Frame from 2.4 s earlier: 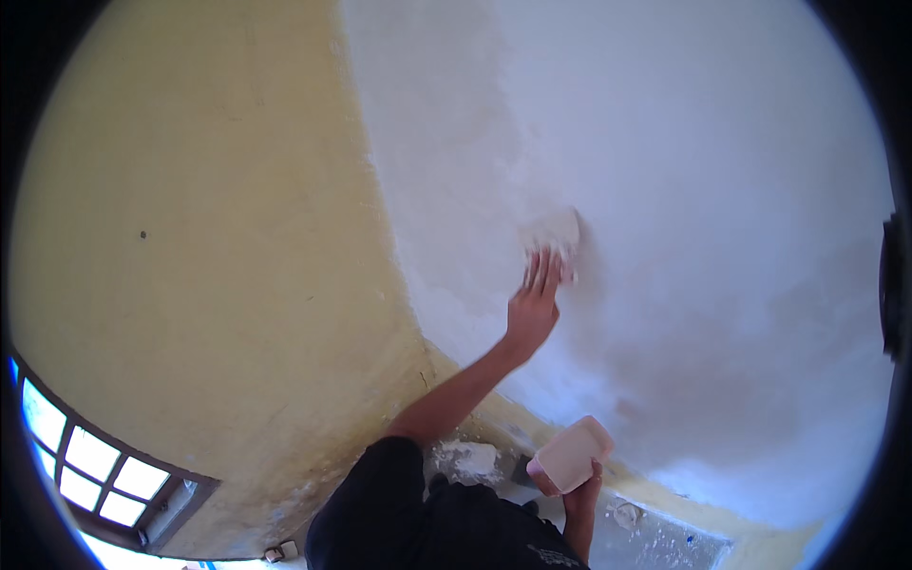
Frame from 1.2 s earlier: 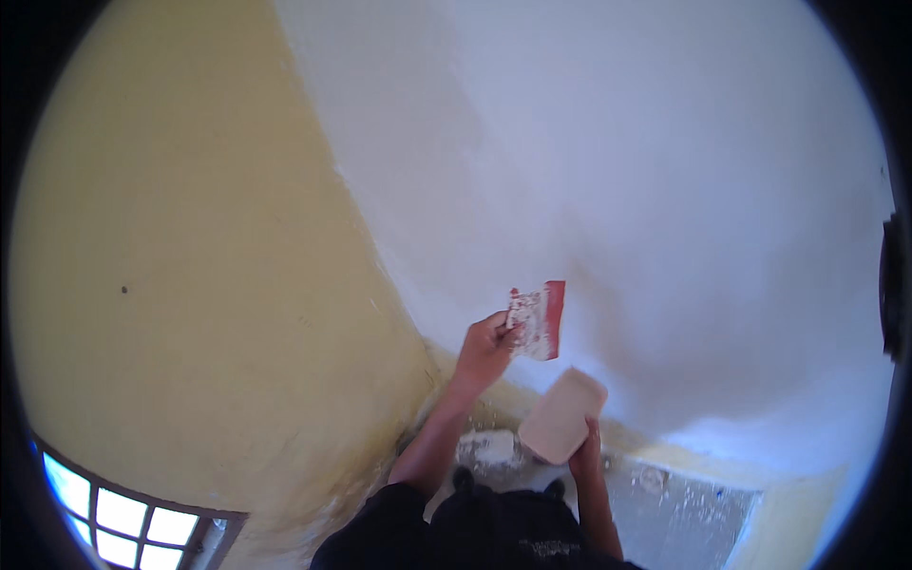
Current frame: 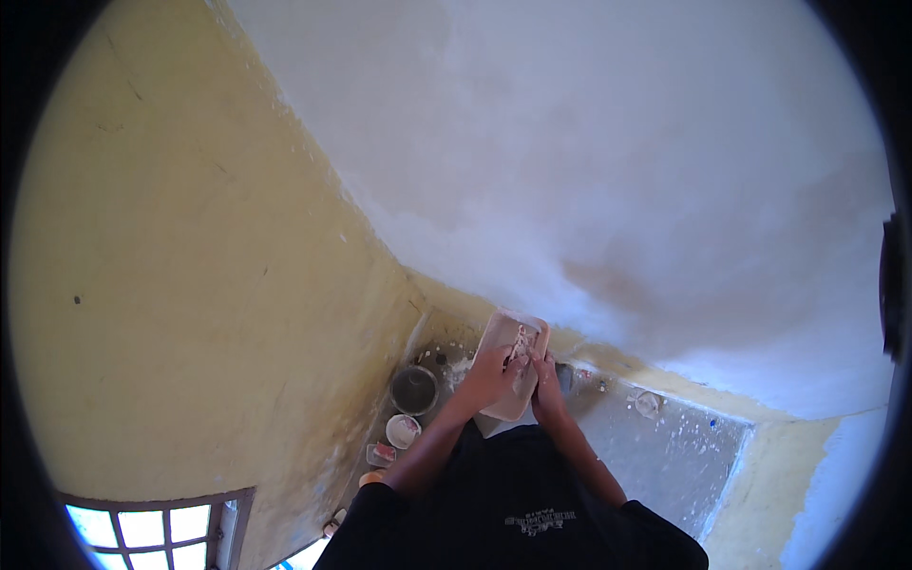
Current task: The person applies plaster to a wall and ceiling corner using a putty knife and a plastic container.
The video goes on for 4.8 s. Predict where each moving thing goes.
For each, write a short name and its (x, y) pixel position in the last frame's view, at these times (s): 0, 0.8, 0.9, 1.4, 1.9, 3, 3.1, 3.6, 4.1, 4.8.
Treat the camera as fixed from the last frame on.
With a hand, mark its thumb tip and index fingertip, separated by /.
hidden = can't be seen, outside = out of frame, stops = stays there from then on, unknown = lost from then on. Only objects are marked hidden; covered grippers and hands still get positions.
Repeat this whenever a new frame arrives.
plaster-covered red putty knife: (520, 351) (507, 338) (507, 331) (464, 49) (408, 151) (431, 108) (461, 110) (430, 201) (469, 86) (506, 163)
pink rectangular plastic container: (509, 365) (538, 342) (545, 344) (598, 355) (608, 355) (612, 359) (611, 362) (625, 356) (615, 363) (614, 362)
left hand: (519, 358)/(514, 359) (486, 346)/(496, 335) (488, 344)/(497, 330) (484, 101)/(466, 67) (410, 175)/(411, 179) (460, 147)/(439, 121) (483, 150)/(459, 117) (436, 218)/(438, 222) (493, 122)/(484, 106) (524, 196)/(511, 167)
right hand: (534, 352)/(534, 341) (565, 339)/(558, 326) (574, 339)/(566, 327) (630, 350)/(613, 340) (639, 350)/(621, 340) (642, 352)/(623, 343) (640, 356)/(623, 347) (652, 351)/(633, 341) (645, 356)/(627, 347) (643, 356)/(625, 343)

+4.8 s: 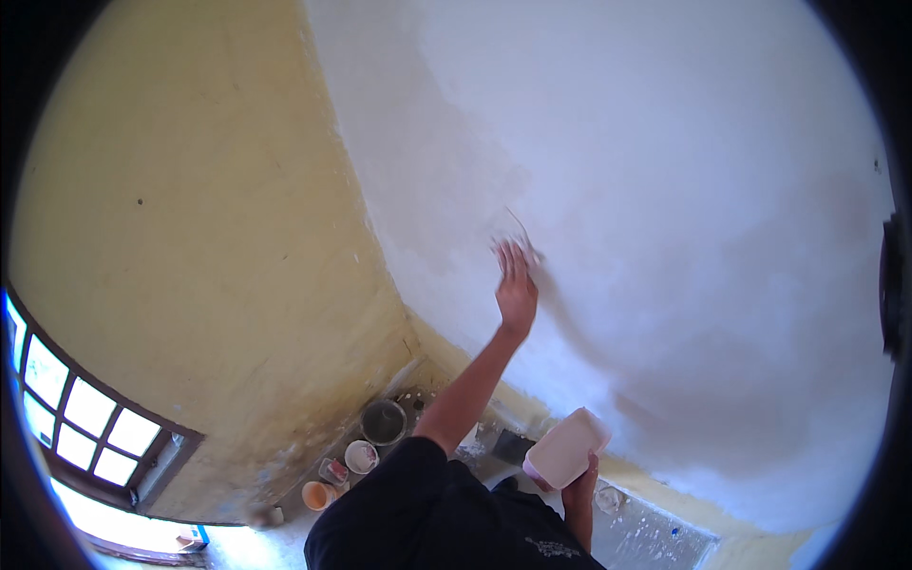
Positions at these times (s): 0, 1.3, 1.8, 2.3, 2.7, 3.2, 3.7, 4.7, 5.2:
plaster-covered red putty knife: (513, 239) (562, 173) (523, 257) (438, 113) (608, 251) (475, 148) (382, 164) (504, 157) (415, 180)
left hand: (521, 273)/(515, 244) (565, 223)/(559, 182) (514, 287)/(518, 255) (447, 137)/(446, 123) (580, 299)/(597, 257) (477, 190)/(478, 153) (378, 165)/(382, 171) (511, 205)/(507, 167) (418, 194)/(420, 189)

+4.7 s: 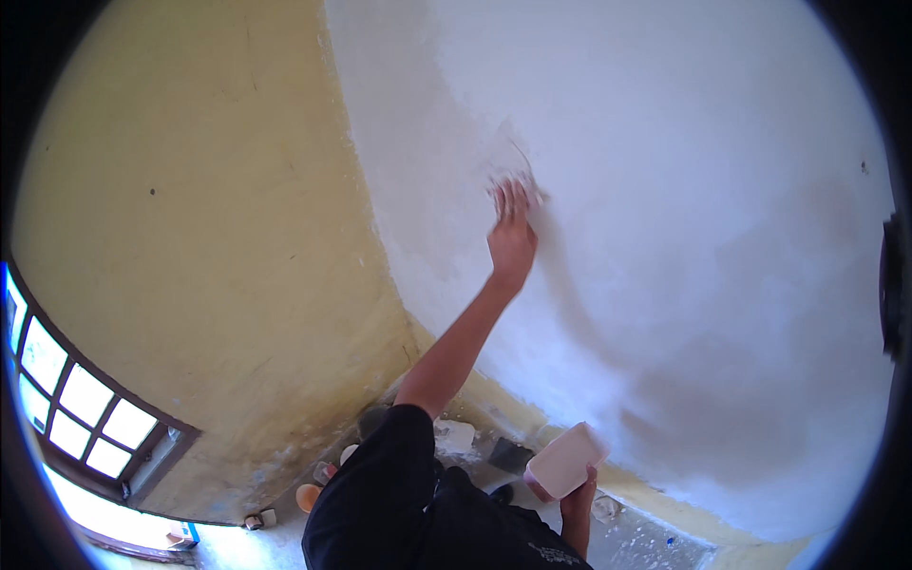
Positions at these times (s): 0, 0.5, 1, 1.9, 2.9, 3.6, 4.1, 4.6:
plaster-covered red putty knife: (513, 174) (426, 192) (586, 236) (466, 284) (527, 189) (468, 210) (607, 352) (557, 423)
pink rectangular plastic container: (564, 462) (568, 458) (567, 460) (568, 457) (565, 460) (566, 459) (567, 452) (539, 433)
left hand: (517, 221)/(516, 183) (428, 206)/(430, 202) (574, 286)/(590, 246) (465, 294)/(467, 293) (538, 240)/(529, 202) (482, 231)/(475, 211) (584, 378)/(596, 351) (548, 432)/(545, 427)
right hand: (592, 464)/(581, 448) (594, 464)/(582, 449) (595, 465)/(584, 451) (591, 462)/(580, 447) (590, 464)/(580, 450) (591, 463)/(581, 448) (590, 450)/(579, 438) (566, 437)/(555, 426)

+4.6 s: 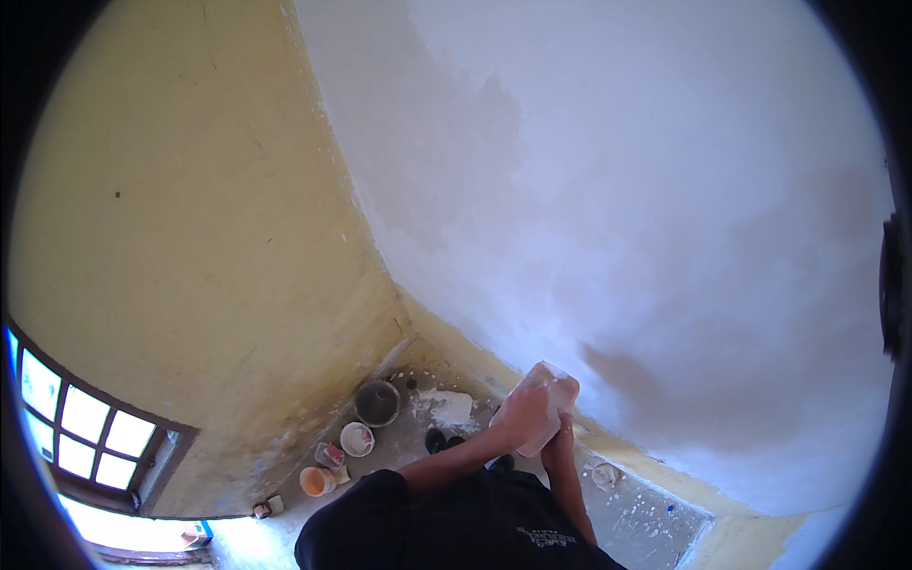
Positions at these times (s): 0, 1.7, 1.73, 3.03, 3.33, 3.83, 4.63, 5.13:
plaster-covered red putty knife: (551, 398) (481, 315) (467, 314) (482, 254) (526, 329) (481, 264) (501, 288) (509, 315)
pink rectangular plastic container: (534, 408) (561, 421) (559, 420) (572, 438) stops
left hand: (543, 408)/(539, 402) (484, 333)/(483, 334) (471, 321)/(473, 322) (495, 285)/(485, 264) (516, 352)/(518, 332) (476, 273)/(480, 269) (498, 317)/(497, 299) (502, 337)/(501, 317)
right hand: (562, 411)/(551, 400) (594, 423)/(581, 411) (592, 424)/(579, 411) (600, 440)/(587, 425) (605, 439)/(592, 424) (600, 437)/(588, 422) (597, 437)/(585, 421) (604, 443)/(591, 428)

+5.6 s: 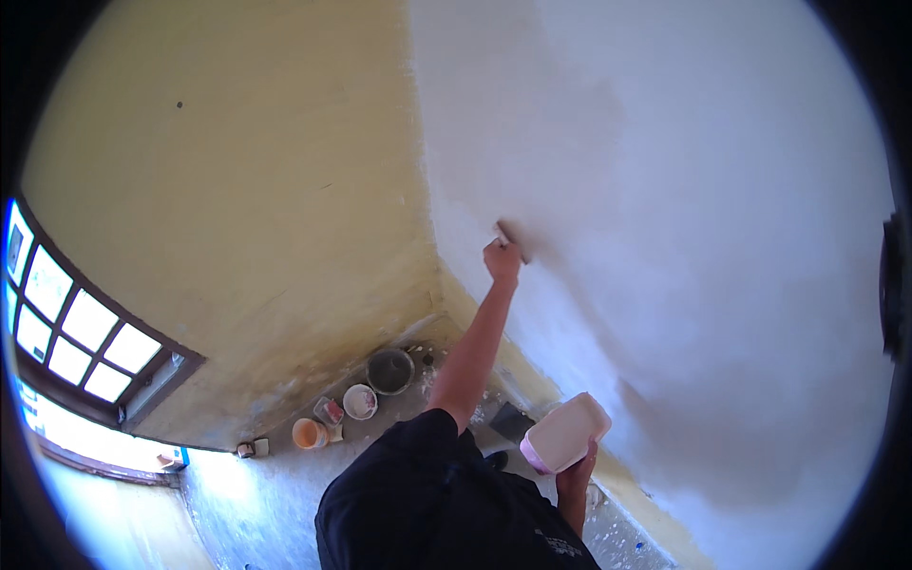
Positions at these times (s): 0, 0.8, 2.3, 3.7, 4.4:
plaster-covered red putty knife: (509, 242) (551, 302) (510, 317) (551, 375) (518, 352)
pink rectangular plastic container: (566, 433) (568, 416) (582, 394) (538, 393) (531, 381)
left hand: (509, 247)/(513, 250) (549, 334)/(547, 309) (513, 333)/(512, 331) (533, 378)/(534, 372) (504, 338)/(507, 338)
right hand: (594, 437)/(582, 422) (596, 418)/(582, 406) (610, 393)/(595, 387) (560, 398)/(553, 385) (557, 390)/(547, 376)

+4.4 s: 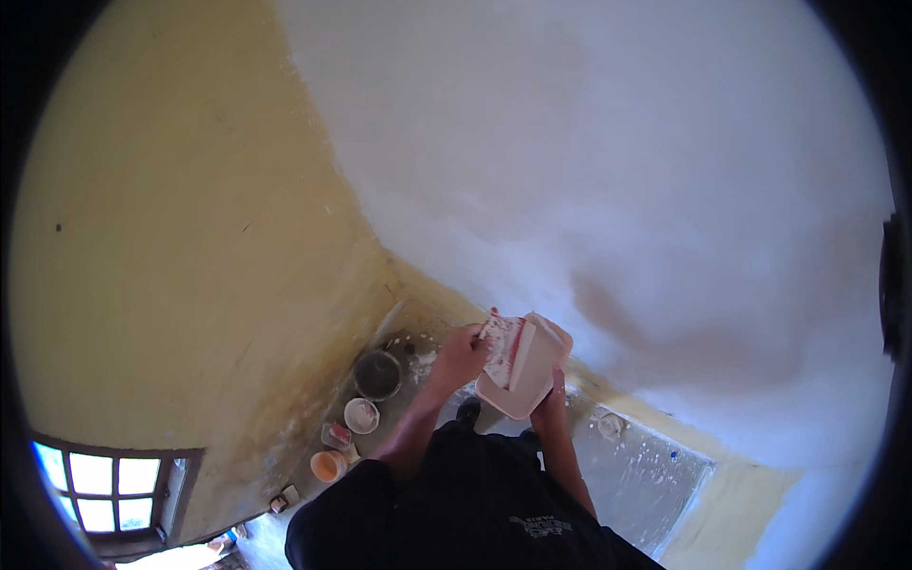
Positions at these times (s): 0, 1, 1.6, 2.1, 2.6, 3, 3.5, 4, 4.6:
plaster-covered red putty knife: (506, 349) (512, 93) (544, 196) (593, 52) (549, 70) (584, 228) (663, 211) (625, 223) (617, 152)
pink rectangular plastic container: (526, 366) (544, 386) (598, 393) (622, 400) (628, 404) (637, 410) (634, 414) stops
left hand: (487, 339)/(490, 337) (522, 171)/(509, 120) (546, 237)/(547, 231) (619, 118)/(612, 90) (571, 155)/(562, 111) (588, 263)/(593, 249) (642, 261)/(659, 222) (615, 269)/(627, 236) (634, 202)/(628, 180)
right hand: (556, 368)/(539, 355) (576, 389)/(564, 374) (629, 393)/(613, 377) (652, 399)/(634, 387) (655, 402)/(638, 390) (662, 407)/(648, 394) (663, 411)/(646, 399) stops

